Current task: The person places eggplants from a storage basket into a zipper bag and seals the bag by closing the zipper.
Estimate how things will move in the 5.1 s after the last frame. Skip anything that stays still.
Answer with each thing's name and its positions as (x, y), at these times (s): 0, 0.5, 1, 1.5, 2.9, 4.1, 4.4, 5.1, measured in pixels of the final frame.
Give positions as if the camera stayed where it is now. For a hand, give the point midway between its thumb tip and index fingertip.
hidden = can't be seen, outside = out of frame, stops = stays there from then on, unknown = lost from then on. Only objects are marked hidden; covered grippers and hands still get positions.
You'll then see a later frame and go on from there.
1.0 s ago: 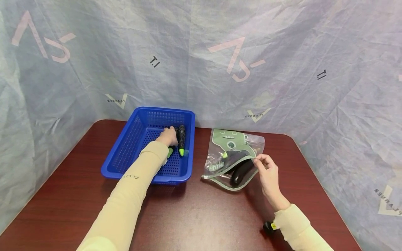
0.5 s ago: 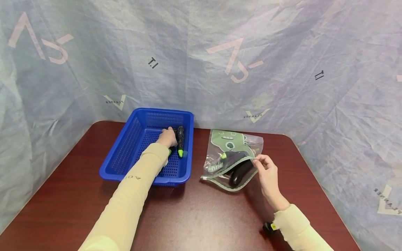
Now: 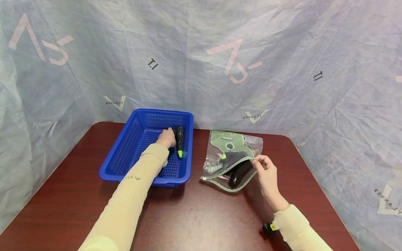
dark eggplant with green stem: (171, 142) (170, 142) (166, 143) (164, 139) (165, 142) (186, 144) (193, 148) (214, 162)
left hand: (172, 136) (171, 136) (166, 136) (165, 133) (170, 135) (188, 145) (194, 149) (212, 164)

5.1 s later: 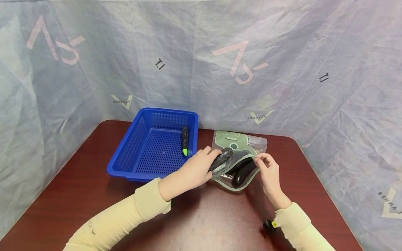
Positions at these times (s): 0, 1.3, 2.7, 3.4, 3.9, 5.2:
dark eggplant with green stem: (219, 161) (238, 177) (246, 173) (247, 173) (245, 176) (243, 178)
left hand: (217, 162) (237, 179) (245, 182) (247, 182) (242, 187) (238, 190)

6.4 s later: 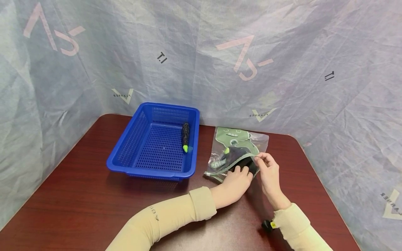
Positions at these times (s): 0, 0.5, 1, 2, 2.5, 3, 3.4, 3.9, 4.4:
left hand: (248, 180) (250, 175) (252, 173) (245, 179) (240, 177) (236, 164) (232, 157) (225, 145) (211, 130)

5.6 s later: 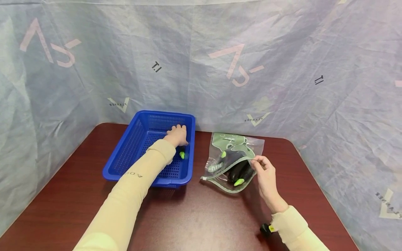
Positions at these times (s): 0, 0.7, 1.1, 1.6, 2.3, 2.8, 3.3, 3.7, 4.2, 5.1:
dark eggplant with green stem: (182, 144) (181, 143) (181, 143) (180, 143) (177, 141) (172, 137) (170, 136) (170, 135) (173, 136) (180, 137)
left hand: (187, 135) (183, 139) (183, 136) (182, 136) (178, 135) (175, 131) (173, 130) (173, 131) (175, 133) (182, 137)

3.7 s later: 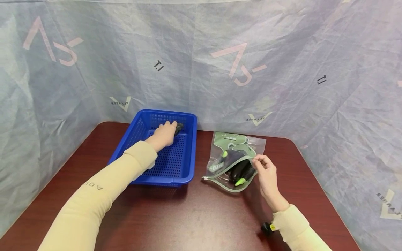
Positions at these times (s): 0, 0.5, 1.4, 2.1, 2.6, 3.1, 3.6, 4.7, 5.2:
dark eggplant with green stem: (173, 135) (176, 135) (184, 136) (196, 145) (207, 152) (217, 161) (228, 173) (236, 179) (240, 174)
left hand: (174, 130) (177, 132) (184, 136) (195, 146) (202, 155) (212, 165) (223, 175) (237, 187) (242, 186)

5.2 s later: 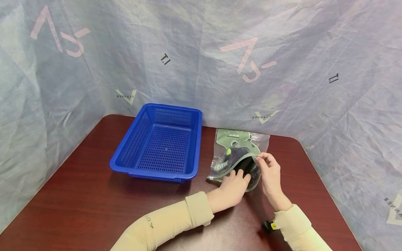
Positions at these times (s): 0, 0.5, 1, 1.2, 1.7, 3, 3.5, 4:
dark eggplant with green stem: (244, 173) (247, 170) (248, 171) (247, 171) (246, 172) (250, 166) stops
left hand: (247, 184) (250, 183) (250, 186) (245, 188) (239, 191) (254, 177) (255, 175) (255, 173)

